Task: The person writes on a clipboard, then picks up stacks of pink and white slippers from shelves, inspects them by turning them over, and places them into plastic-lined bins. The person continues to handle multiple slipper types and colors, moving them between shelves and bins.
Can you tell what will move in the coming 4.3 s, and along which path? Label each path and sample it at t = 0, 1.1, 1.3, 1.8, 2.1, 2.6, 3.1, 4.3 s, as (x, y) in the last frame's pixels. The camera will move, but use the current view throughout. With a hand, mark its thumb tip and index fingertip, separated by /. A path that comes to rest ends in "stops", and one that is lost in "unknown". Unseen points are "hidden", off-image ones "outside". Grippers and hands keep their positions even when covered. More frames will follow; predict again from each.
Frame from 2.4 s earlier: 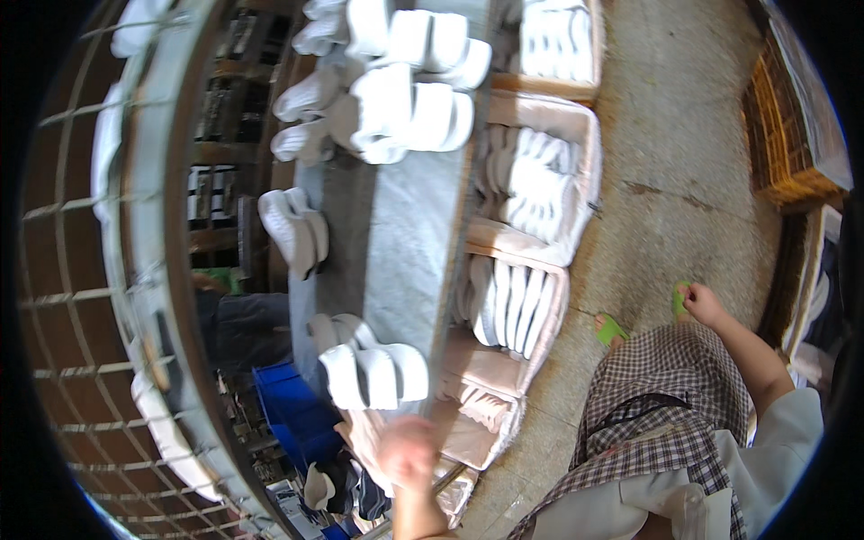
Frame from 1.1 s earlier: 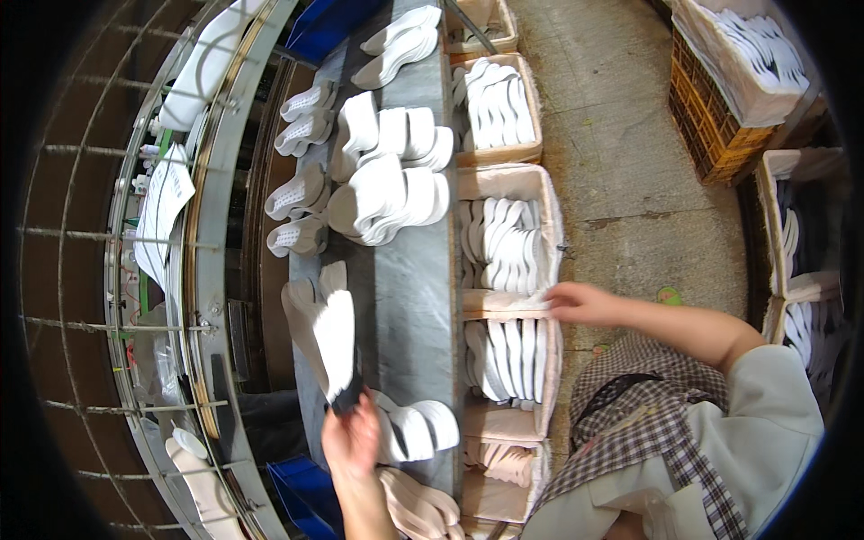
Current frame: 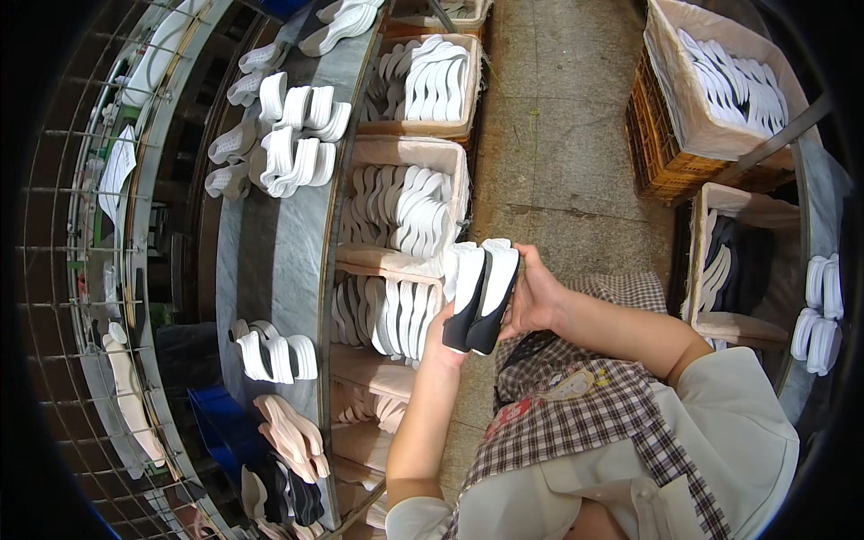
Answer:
pair of white soles with black tread: (479, 294) (433, 237) (431, 235) (448, 271) (444, 269) (443, 254) (435, 279) (411, 272)
left hand: (463, 291)/(480, 280) (438, 273)/(417, 240) (435, 274)/(414, 238) (425, 264)/(449, 252) (424, 272)/(454, 250) (382, 299)/(410, 255) (435, 278)/(458, 258) (251, 359)/(274, 343)
right hand: (513, 241)/(476, 275) (509, 280)/(462, 240) (509, 287)/(469, 241) (505, 260)/(473, 253) (510, 281)/(480, 246) (586, 221)/(513, 198) (493, 297)/(459, 244) (450, 284)/(403, 282)

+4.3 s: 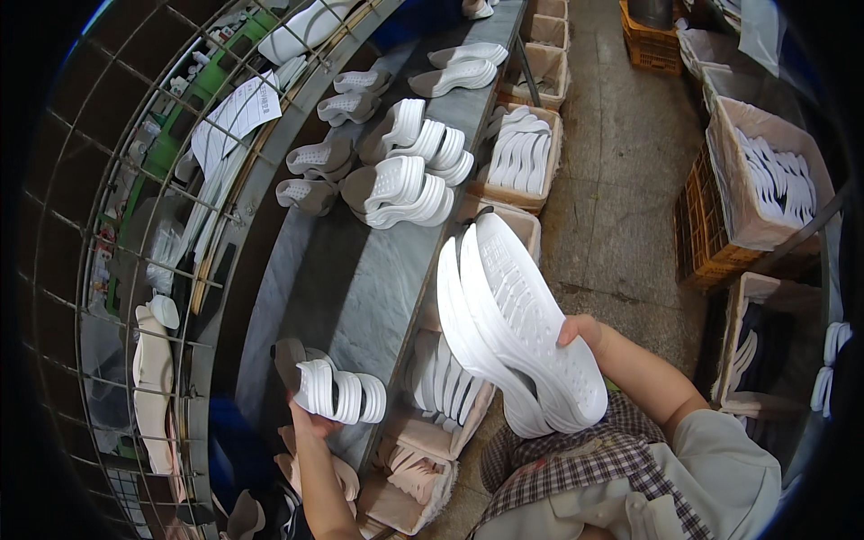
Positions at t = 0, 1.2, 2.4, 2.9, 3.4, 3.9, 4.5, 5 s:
pair of white soles with black tread: (517, 327) (545, 358) (414, 375) (415, 360) (408, 371) (420, 363) (420, 363) hidden
stack of white soles with dark tread: (332, 387) (488, 354) (382, 372) (385, 364) (385, 364) (379, 375) (400, 353) hidden
left hand: (291, 382)/(321, 372) (507, 390)/(463, 365) (371, 389)/(351, 378) (373, 381)/(356, 380) (364, 379)/(374, 378) (370, 376)/(374, 377) (411, 373)/(406, 375) (377, 321)/(337, 300)
right hand: (565, 340)/(509, 334) (571, 369)/(550, 344) (413, 396)/(414, 391) (395, 384)/(394, 366) (395, 378)/(389, 363) (441, 407)/(438, 391) (578, 389)/(577, 387) (657, 412)/(658, 407)

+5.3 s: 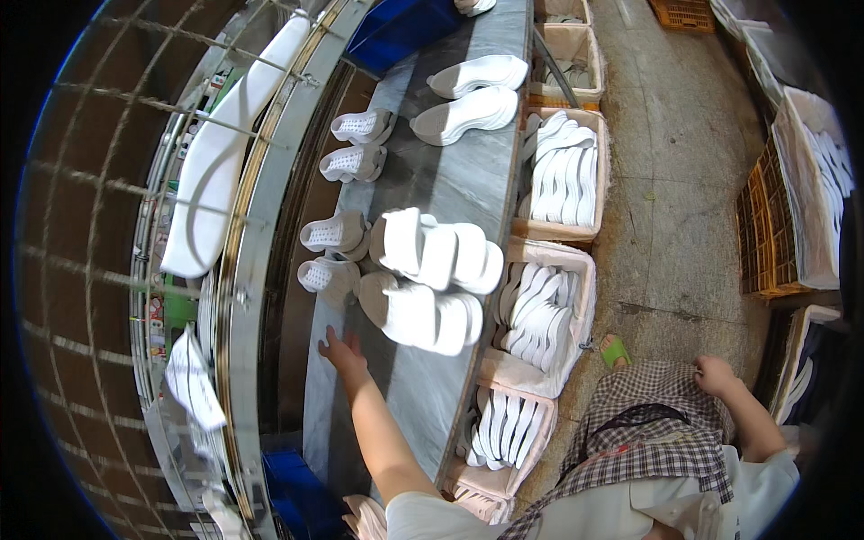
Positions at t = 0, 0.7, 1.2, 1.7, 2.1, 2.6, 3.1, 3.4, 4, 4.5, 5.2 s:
pair of white soles with grey tread: (328, 278) (368, 290) (619, 274) (684, 236) (685, 253) (683, 210) (684, 183) (681, 181) (682, 196) (673, 197) (640, 239)
left hand: (327, 331)/(321, 342) (373, 376)/(375, 361) (626, 408)/(587, 375) (627, 255)/(635, 254) (645, 263)/(658, 253) (641, 244)/(629, 226) (651, 225)/(638, 209) (643, 221)/(631, 209) (639, 225)/(644, 213) (607, 246)/(621, 203) (643, 264)/(586, 243)
right hand: (696, 378)/(697, 369) (657, 303)/(653, 296) (649, 287)/(600, 261) (677, 212)/(645, 235) (680, 223)/(655, 257) (690, 219)/(658, 219) (707, 236)/(674, 201) (707, 241)/(675, 199) (711, 232)/(685, 207) (742, 177)/(697, 170) (653, 275)/(635, 234)

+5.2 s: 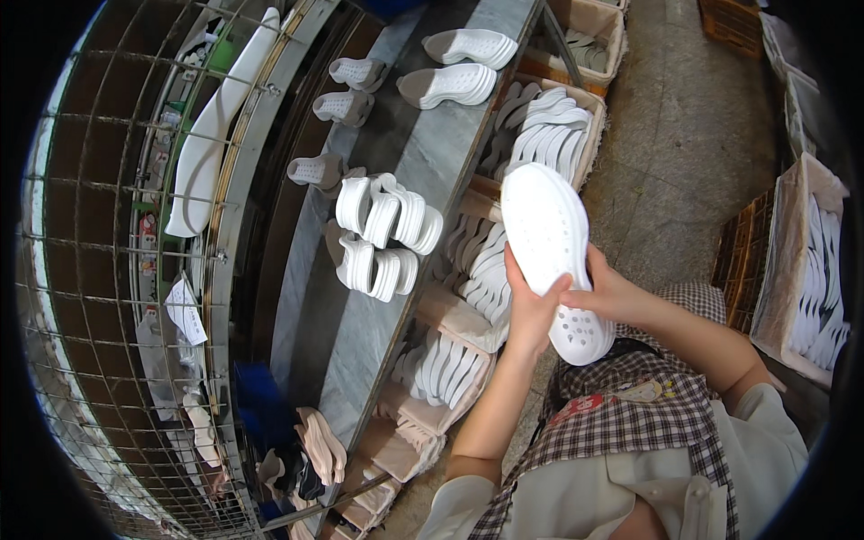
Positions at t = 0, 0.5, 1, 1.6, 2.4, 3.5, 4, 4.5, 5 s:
pair of white soles with grey tread: (556, 259) (575, 247) (564, 239) (591, 267) (426, 262) hidden hidden hidden hidden
small stack of white soles: (374, 266) (374, 266) (372, 280) (495, 350) (416, 236) hidden hidden hidden hidden
pair of white soles with grey tread: (316, 171) (316, 171) (316, 171) (316, 171) (316, 171) (316, 171) (300, 171) (290, 164) (432, 156)
left hand: (565, 278)/(516, 239) (319, 277)/(354, 274) (341, 279)/(362, 264) (482, 363)/(493, 347) (408, 262)/(394, 237) (470, 340)/(457, 319) (311, 196)/(306, 192) (291, 180)/(295, 174) (375, 267)/(387, 227)
right hand: (569, 294)/(574, 242) (613, 248)/(563, 237) (600, 240)/(558, 232) (605, 275)/(583, 269) (438, 277)/(436, 268) (547, 324)/(549, 309) (587, 310)/(591, 304) (571, 319)/(575, 313) (503, 185)/(485, 155)

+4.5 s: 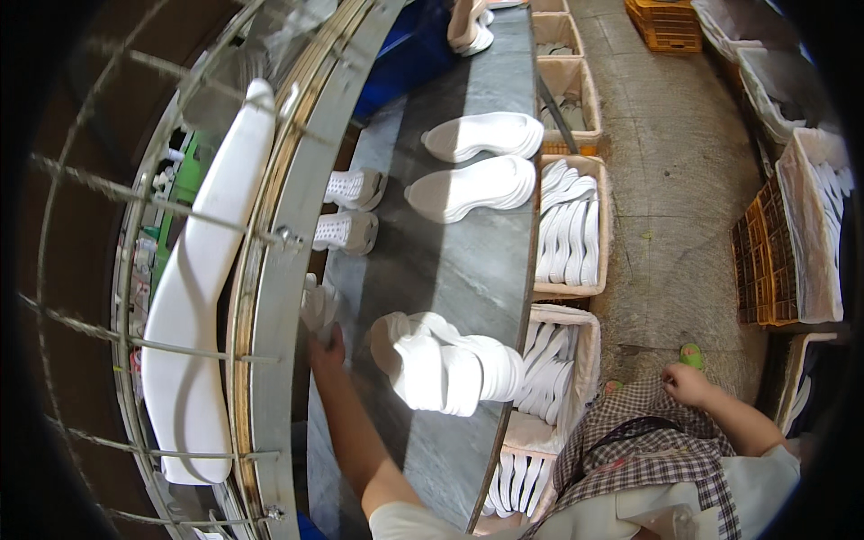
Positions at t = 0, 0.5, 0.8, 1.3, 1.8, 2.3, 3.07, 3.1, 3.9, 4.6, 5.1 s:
pair of white soles with grey tread: (319, 308) (585, 303) (684, 320) (685, 333) (684, 341) (683, 321) (687, 342) (688, 341) (708, 326) (534, 520) (402, 525)
left hand: (323, 327)/(325, 318) (572, 441)/(543, 388) (672, 375)/(650, 339) (673, 326)/(682, 322) (672, 332)/(682, 326) (692, 335)/(677, 307) (668, 329)/(675, 315) (668, 329)/(673, 314) (638, 393)/(675, 333) (504, 528)/(556, 469) (369, 516)/(400, 474)
right hand: (666, 387)/(666, 380) (681, 314)/(619, 278) (722, 314)/(685, 290) (721, 294)/(689, 321) (718, 301)/(687, 332) (731, 328)/(702, 299) (734, 365)/(720, 337) (734, 372)/(722, 337) (800, 272)/(762, 253) (676, 373)/(664, 377) (564, 386)/(550, 371)

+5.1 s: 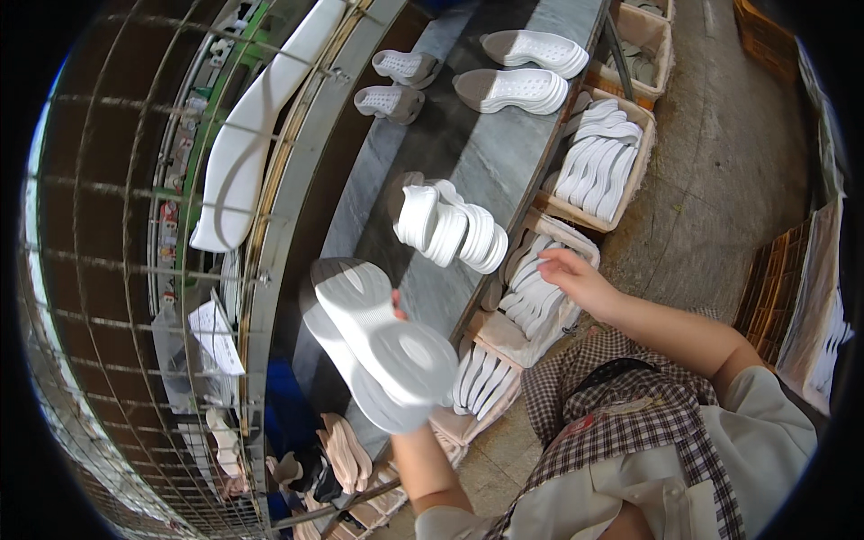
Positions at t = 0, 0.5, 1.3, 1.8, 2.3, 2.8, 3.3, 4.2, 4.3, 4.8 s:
pair of white soles with grey tread: (378, 344) (363, 197) (558, 286) (664, 398) (623, 401) (452, 227) (448, 217) (463, 208) (464, 211) hidden
large stack of white soles: (448, 225) (450, 222) (630, 260) (688, 363) (646, 360) (465, 234) (457, 225) (476, 217) (477, 220) hidden
left hand: (354, 332)/(392, 298) (371, 191)/(375, 170) (547, 285)/(532, 251) (612, 385)/(620, 360) (563, 402)/(565, 369) (449, 257)/(428, 253) (449, 238)/(430, 231) (470, 228)/(452, 216) (477, 227)/(459, 215) (554, 281)/(555, 266)
right hand: (545, 273)/(539, 259) (453, 189)/(458, 209) (601, 228)/(585, 224) (660, 342)/(650, 354) (636, 314)/(636, 315) (682, 370)/(686, 370) (689, 375)/(691, 376) (678, 368)/(679, 369) (675, 367)/(677, 369) (672, 345)/(673, 343)

